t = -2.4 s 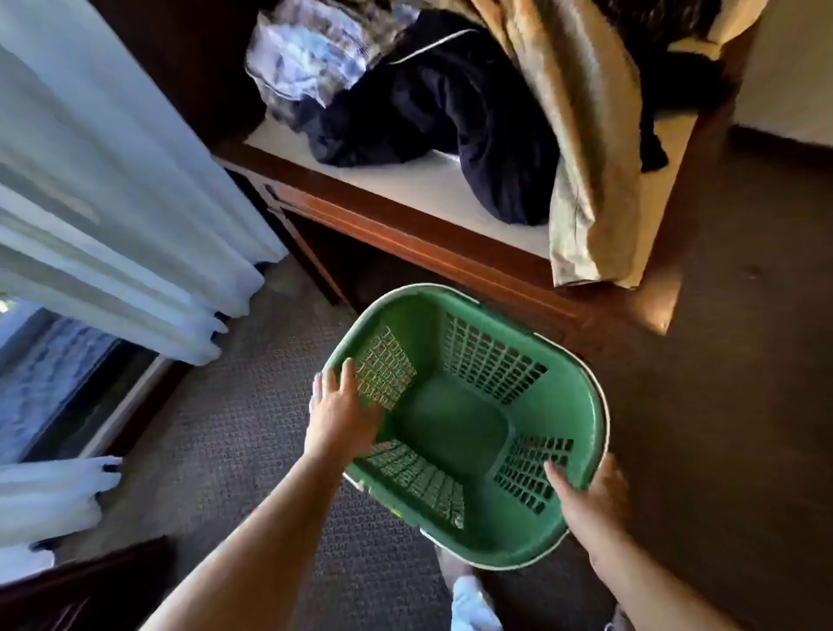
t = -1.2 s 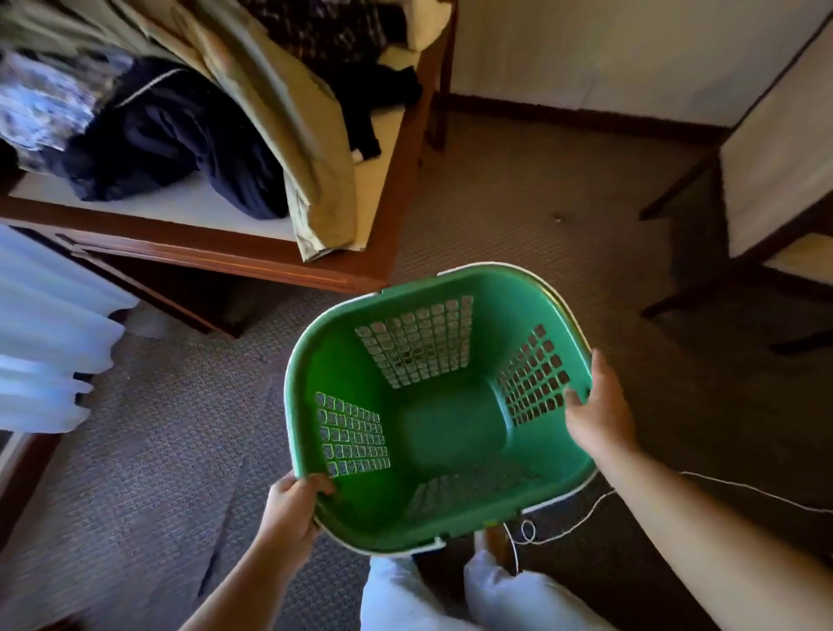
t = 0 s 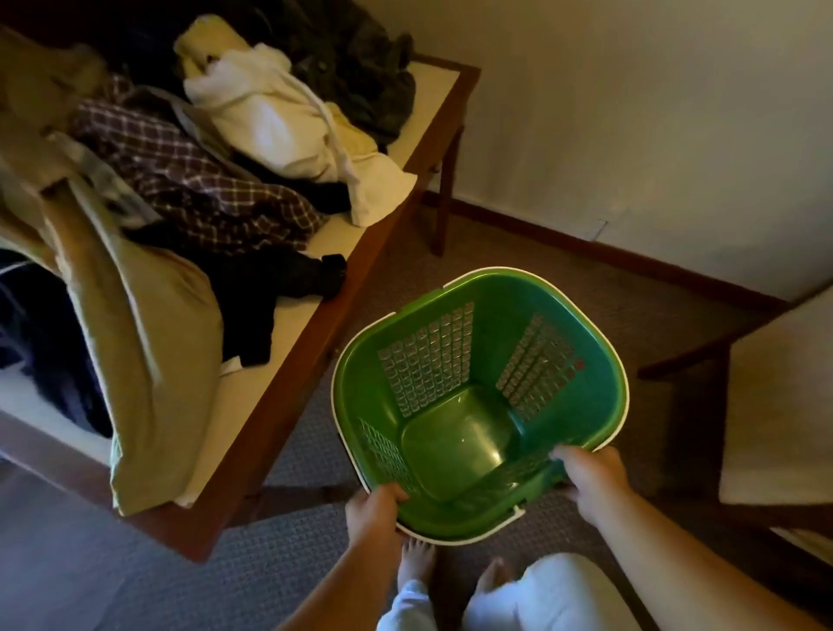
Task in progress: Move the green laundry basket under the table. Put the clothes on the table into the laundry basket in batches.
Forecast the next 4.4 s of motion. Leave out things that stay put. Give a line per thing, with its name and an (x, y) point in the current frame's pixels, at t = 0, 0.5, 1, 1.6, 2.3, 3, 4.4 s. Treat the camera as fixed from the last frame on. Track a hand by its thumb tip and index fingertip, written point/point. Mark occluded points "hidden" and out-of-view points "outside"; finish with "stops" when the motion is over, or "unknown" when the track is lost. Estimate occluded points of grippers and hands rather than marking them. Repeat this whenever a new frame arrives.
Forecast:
green laundry basket: (478, 403) (440, 399) (382, 419) (380, 419) (394, 425) stops
khaki pants with red stripes: (117, 299) (117, 299) (117, 299) (117, 299) (117, 299) (117, 299) (150, 182)
left hand: (405, 506)/(402, 490) (434, 510)/(429, 499) (395, 528)/(361, 554) (465, 509)/(444, 482) (440, 456)/(398, 424) (251, 275)/(189, 246) (107, 117)/outside
right hand: (549, 460)/(568, 451) (511, 408)/(514, 392) (470, 425)/(473, 391) (482, 447)/(453, 446) (465, 433)/(428, 393) (298, 265)/(256, 217) (202, 142)/(165, 125)

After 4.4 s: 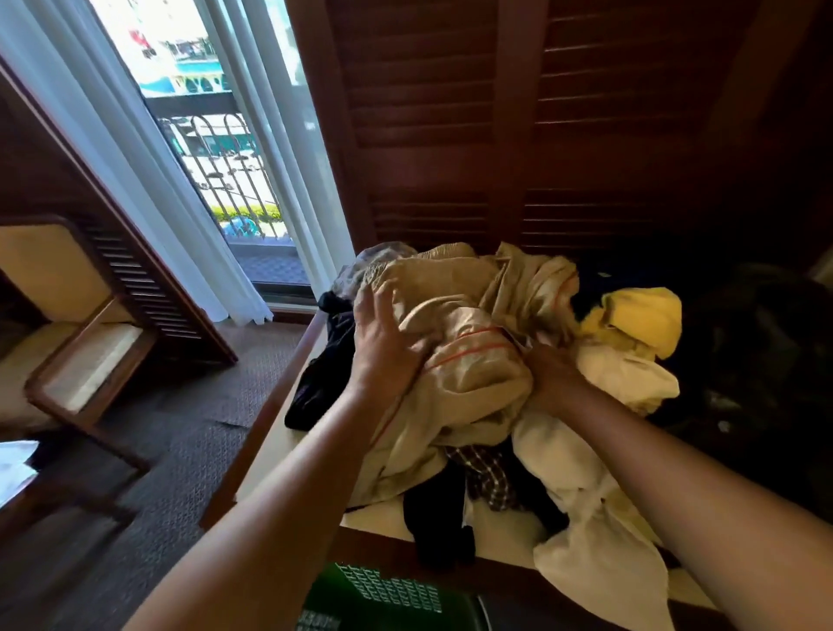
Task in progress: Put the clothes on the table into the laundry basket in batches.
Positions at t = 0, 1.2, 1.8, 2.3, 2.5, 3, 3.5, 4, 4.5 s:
khaki pants with red stripes: (456, 358) (380, 415) (380, 440) (376, 424) (355, 493) (303, 603) outside (377, 580) (388, 600)
brown checked garment: (482, 471) (459, 399) (470, 433) (425, 423) (354, 586) outside outside hidden hidden
left hand: (437, 334)/(399, 280) (392, 435)/(379, 386) (379, 461)/(373, 432) (283, 448)/(279, 456) (200, 544)/(199, 548) outside outside outside outside
right hand: (484, 386)/(500, 346) (449, 394)/(457, 383) (452, 442)/(448, 409) (397, 449)/(433, 425) (295, 623)/(346, 605) outside outside outside outside

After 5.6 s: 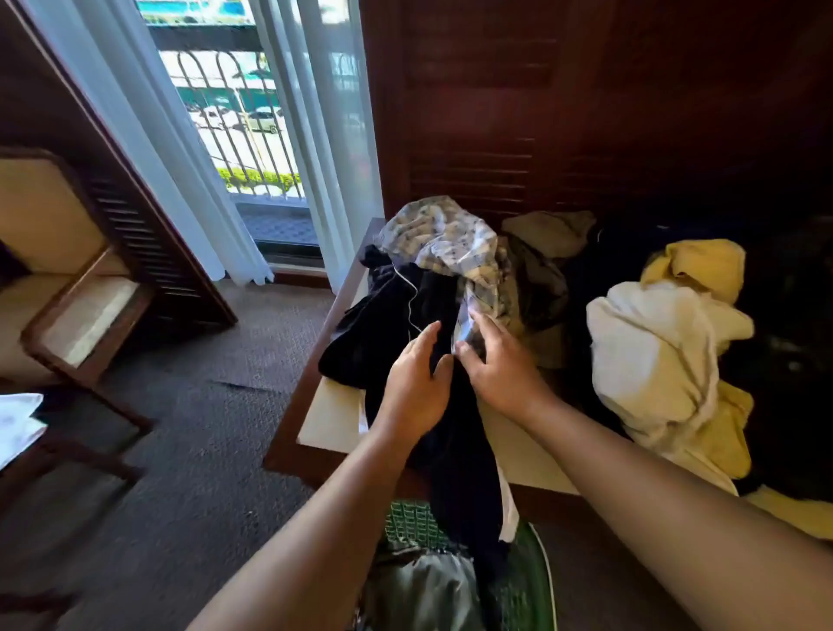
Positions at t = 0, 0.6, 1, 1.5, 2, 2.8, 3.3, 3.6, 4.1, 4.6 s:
black pants with white piping: (404, 351) (407, 334) (402, 336) (413, 331) (424, 346) (347, 469) (311, 558) (348, 568) (365, 588) (393, 599)
light plaid shirt: (449, 254) (474, 264) (481, 294) (502, 313) (501, 350) (462, 423) (453, 562) (451, 611) outside outside
left hand: (447, 356)/(434, 319) (448, 326)/(398, 285) (433, 353)/(410, 321) (438, 332)/(422, 335) (432, 347)/(431, 319) (312, 442)/(294, 430) (272, 593)/(255, 578) outside outside outside
right hand: (458, 341)/(471, 310) (470, 288)/(476, 293) (484, 329)/(486, 317) (519, 293)/(518, 298) (507, 349)/(510, 338) (494, 412)/(498, 360) (493, 581)/(497, 547) (450, 628)/(458, 609) outside/(468, 620) outside/(477, 623)

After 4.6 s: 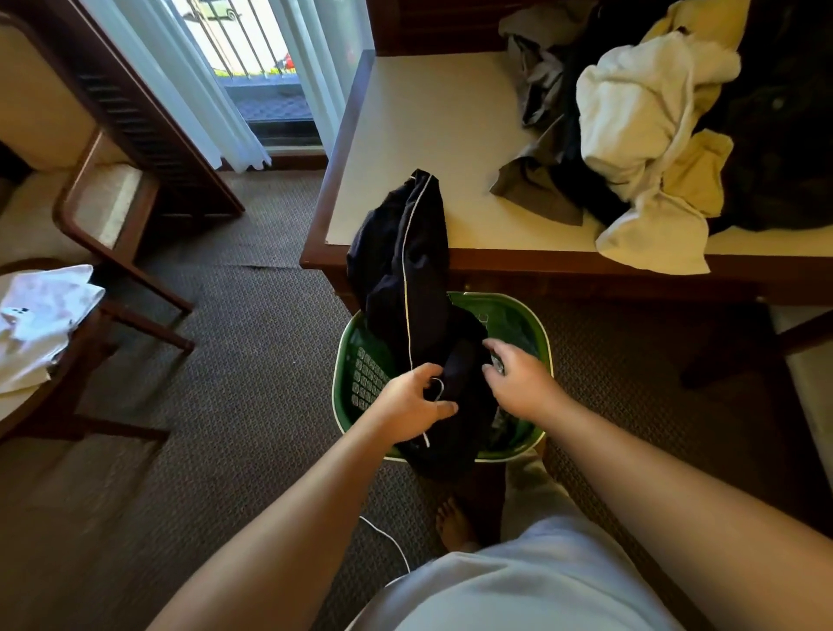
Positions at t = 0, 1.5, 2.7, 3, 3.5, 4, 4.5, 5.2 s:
black pants with white piping: (419, 325) (430, 416) stops
cream white garment: (640, 137) (640, 137) (555, 188) (540, 201) (524, 249) (396, 351) (401, 370) (450, 382)
yellow printed shirt: (700, 117) (700, 117) (603, 176) (590, 187) (586, 211) (473, 349) (477, 405) (477, 405)
left hand: (456, 406)/(447, 376) (665, 172)/(666, 117) (648, 174)/(620, 78) (613, 147)/(612, 96) (551, 181)/(537, 144) (386, 316)/(362, 283) (391, 334)/(350, 298) (487, 281)/(490, 245)
right hand: (486, 362)/(485, 337) (664, 221)/(691, 174) (689, 74)/(699, 22) (662, 132)/(674, 106) (635, 151)/(659, 115) (488, 280)/(491, 264) (494, 354)/(490, 333) (534, 280)/(527, 248)

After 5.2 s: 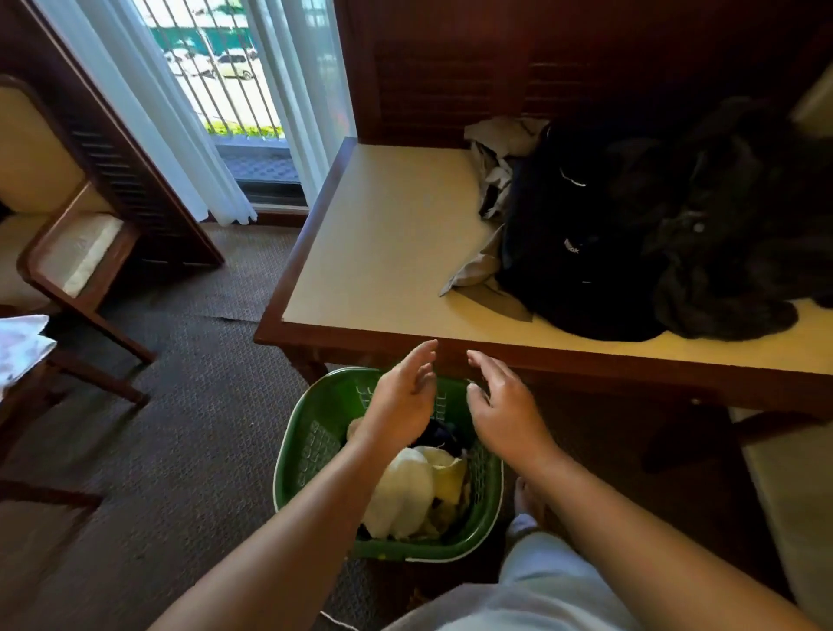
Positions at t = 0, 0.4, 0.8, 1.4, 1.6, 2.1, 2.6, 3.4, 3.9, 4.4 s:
black Reebok garment: (575, 247) (575, 247) (585, 249) (644, 219) (596, 228) (586, 262) (574, 264) (559, 289) (515, 231) (486, 286)
left hand: (429, 378)/(435, 341) (558, 260)/(557, 226) (576, 263)/(551, 198) (647, 144)/(642, 154) (555, 182)/(547, 162) (639, 244)/(573, 179) (543, 247)/(518, 198) (562, 304)/(552, 263) (499, 238)/(484, 215) (535, 310)/(508, 263)
right hand: (472, 382)/(469, 348) (589, 268)/(594, 235) (649, 213)/(641, 190) (621, 161)/(613, 170) (590, 187)/(581, 186) (586, 219)/(568, 199) (602, 225)/(573, 202) (620, 304)/(607, 263) (568, 222)/(568, 194) (547, 216)/(522, 188)

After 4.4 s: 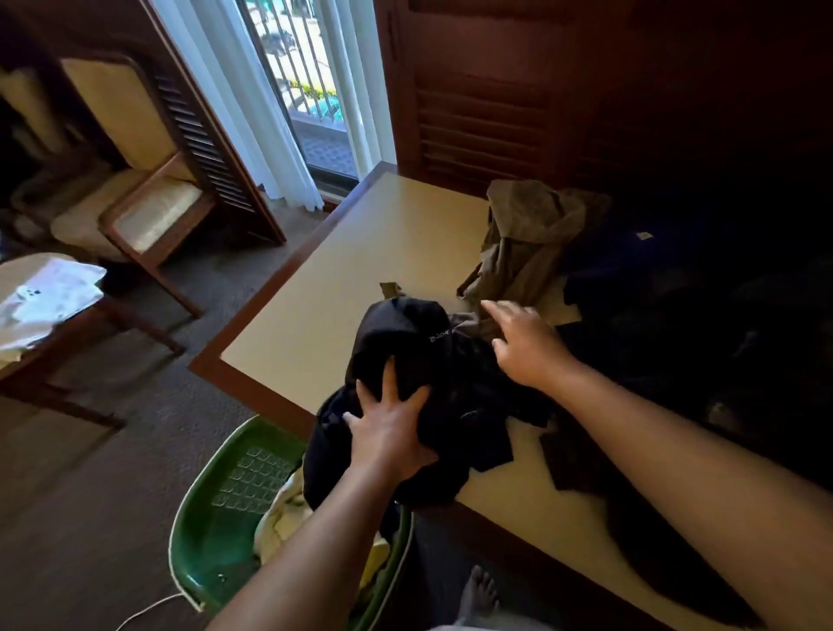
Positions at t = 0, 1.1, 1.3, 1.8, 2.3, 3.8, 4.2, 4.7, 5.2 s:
black Reebok garment: (410, 397) (301, 440) (265, 448) (162, 518) (130, 566) (271, 535) (317, 512) (323, 513) (316, 527)
taupe brown garment: (521, 247) (393, 351) (361, 394) (215, 598) outside hidden hidden hidden hidden
left hand: (440, 455)/(435, 384) (286, 449)/(290, 406) (247, 466)/(260, 420) (161, 543)/(180, 500) (138, 565)/(143, 526) (294, 540)/(249, 483) (337, 548)/(305, 518) (342, 540)/(314, 515) (369, 560)/(326, 545)
right hand: (501, 340)/(484, 296) (387, 412)/(392, 339) (363, 438)/(366, 378) (261, 587)/(282, 546) (249, 625)/(299, 570) (317, 542)/(269, 488) (345, 529)/(312, 507) (349, 529)/(321, 507) (384, 572)/(344, 523)

